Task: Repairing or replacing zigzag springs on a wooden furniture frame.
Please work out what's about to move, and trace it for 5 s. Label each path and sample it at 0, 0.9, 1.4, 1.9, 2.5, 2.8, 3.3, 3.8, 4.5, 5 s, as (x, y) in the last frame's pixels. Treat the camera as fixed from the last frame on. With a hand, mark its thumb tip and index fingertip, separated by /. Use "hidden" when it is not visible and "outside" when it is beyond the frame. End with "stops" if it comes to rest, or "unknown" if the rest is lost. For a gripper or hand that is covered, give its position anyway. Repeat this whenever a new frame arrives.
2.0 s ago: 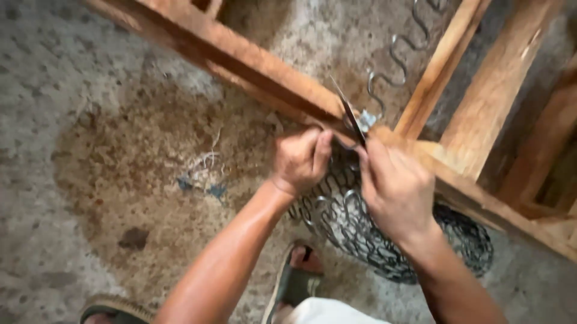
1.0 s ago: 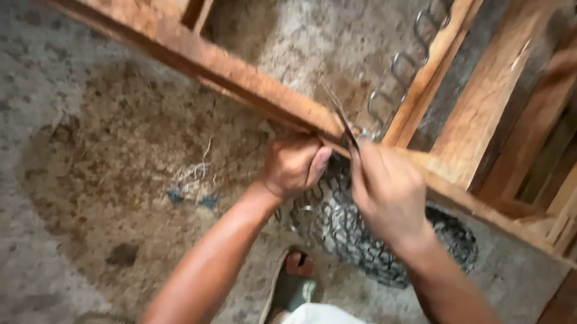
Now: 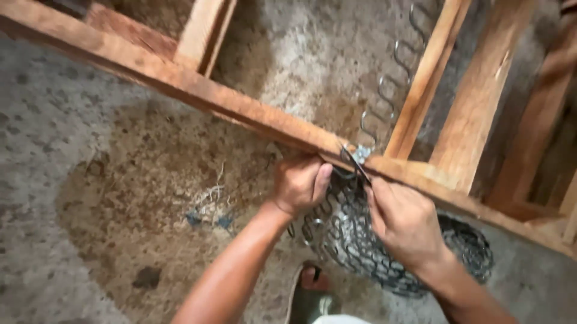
flat dark metal blade: (357, 166) (341, 139) (353, 157) (364, 167) (344, 136) (340, 139) (391, 200) (432, 220) (418, 196) (391, 150)
long zigzag spring wire: (343, 176) (342, 171) (345, 176) (349, 174) (344, 167) (343, 175) (348, 176) (336, 170) (338, 164) (344, 172)
left hand: (331, 160)/(328, 161) (330, 161)/(329, 161) (331, 164)/(329, 163) (332, 163)/(330, 165) (334, 165)/(329, 168) (334, 168)/(324, 177) (333, 167)/(320, 179) (322, 163)/(311, 176) (320, 156)/(315, 164) (325, 159)/(314, 171)
right hand: (362, 181)/(366, 176) (359, 175)/(363, 167) (363, 177)/(364, 170) (370, 185)/(373, 177) (358, 174)/(363, 167) (358, 174)/(363, 165) (396, 227)/(404, 225) (413, 246)/(410, 232) (401, 228)/(405, 197) (391, 172)/(394, 167)

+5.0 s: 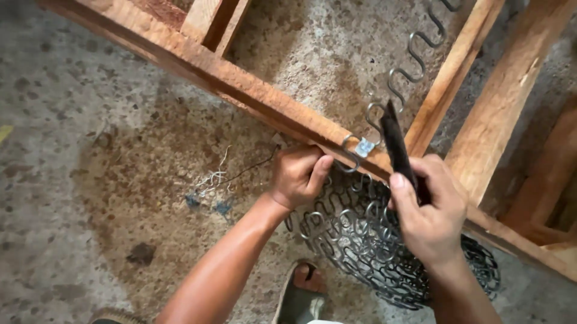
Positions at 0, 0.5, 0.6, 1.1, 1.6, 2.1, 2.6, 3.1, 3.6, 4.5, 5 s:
flat dark metal blade: (397, 148) (362, 149) (359, 148) (354, 142) (350, 138) (351, 137) (344, 139) (392, 119) (361, 160) (351, 155) (353, 145)
left hand: (328, 155)/(317, 166) (335, 163)/(326, 164) (335, 162)/(327, 164) (336, 159)/(328, 160) (333, 161)/(329, 163) (332, 162)/(328, 163) (330, 161)/(326, 161) (327, 158)/(316, 166) (332, 163)/(319, 171) (331, 161)/(324, 166) (333, 166)/(328, 165)
right hand: (395, 171)/(398, 167) (365, 171)/(373, 153) (367, 168)/(372, 155) (365, 166)/(369, 160) (361, 171)/(365, 162) (361, 173)/(365, 166) (359, 170)/(363, 170) (416, 141)/(393, 130) (370, 185)/(382, 184) (360, 184)/(368, 181) (362, 187)/(373, 192)

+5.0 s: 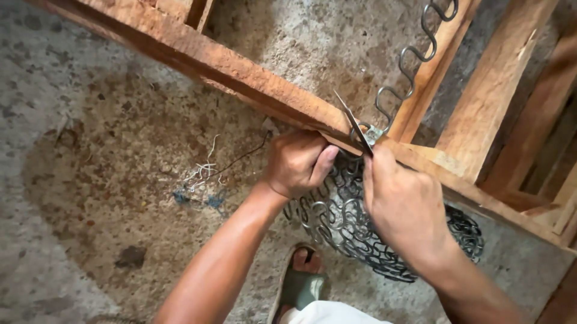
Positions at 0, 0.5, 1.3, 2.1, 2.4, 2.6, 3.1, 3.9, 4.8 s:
flat dark metal blade: (355, 126) (354, 129) (359, 139) (357, 150) (358, 141) (365, 150) (348, 126) (425, 175) (372, 152)
right hand: (366, 171)/(376, 175) (368, 172)/(381, 172) (365, 173)/(379, 178) (361, 169)/(372, 172) (363, 169)/(375, 174) (365, 176)/(377, 180) (360, 167)/(371, 171) (414, 209)/(411, 185) (377, 181)/(390, 191)

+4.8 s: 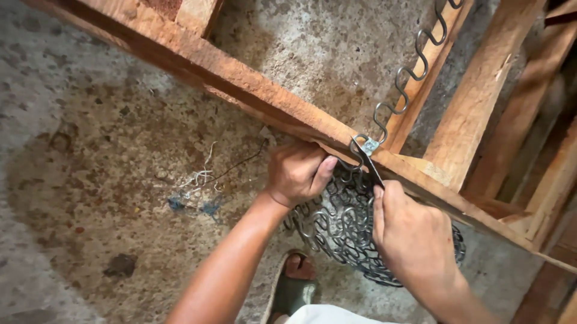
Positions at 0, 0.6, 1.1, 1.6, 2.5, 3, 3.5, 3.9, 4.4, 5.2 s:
flat dark metal blade: (369, 164) (377, 160) (395, 164) (369, 146) (360, 150) (357, 132) (353, 131) (358, 151) (357, 168) (414, 219)
left hand: (334, 157)/(327, 157) (338, 157)/(323, 165) (339, 158)/(325, 163) (338, 158)/(321, 167) (333, 155)/(323, 159) (336, 158)/(323, 162) (335, 158)/(322, 163) (333, 156)/(319, 161) (327, 155)/(321, 156) (328, 154)/(315, 163)
right hand: (373, 192)/(385, 201) (381, 182)/(377, 189) (386, 189)/(379, 181) (374, 177)/(375, 179) (361, 169)/(369, 171) (363, 172)/(372, 177) (359, 169)/(369, 174) (364, 176)/(371, 177) (360, 185)/(366, 179) (410, 235)/(405, 225)

